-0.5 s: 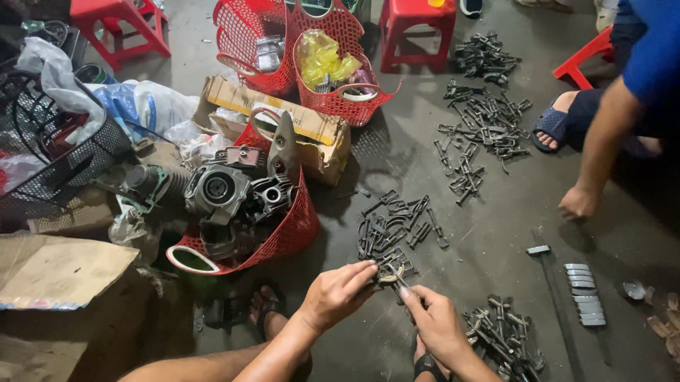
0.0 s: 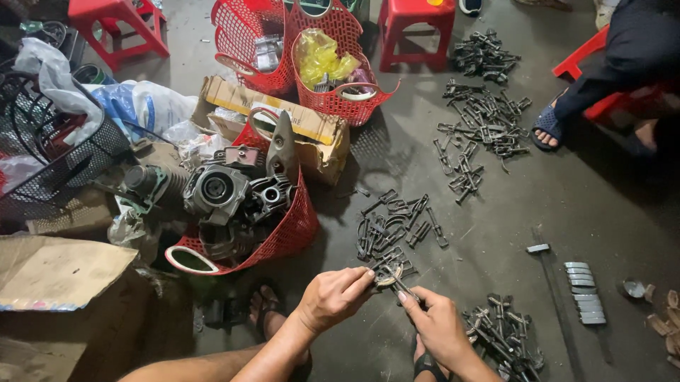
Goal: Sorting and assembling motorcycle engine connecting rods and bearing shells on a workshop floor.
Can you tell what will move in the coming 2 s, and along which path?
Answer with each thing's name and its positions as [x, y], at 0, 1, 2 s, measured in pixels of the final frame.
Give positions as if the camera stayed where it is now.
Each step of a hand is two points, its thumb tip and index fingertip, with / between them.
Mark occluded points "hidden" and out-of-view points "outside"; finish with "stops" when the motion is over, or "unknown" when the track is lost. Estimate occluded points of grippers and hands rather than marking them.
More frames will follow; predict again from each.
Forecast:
curved metal bearing shell: [388, 278] [387, 277] [380, 293]
slender dark metal rod: [408, 293] [408, 291] [398, 317]
left hand: [373, 292]/[372, 274] [369, 291]/[369, 276] [376, 307]/[381, 276]

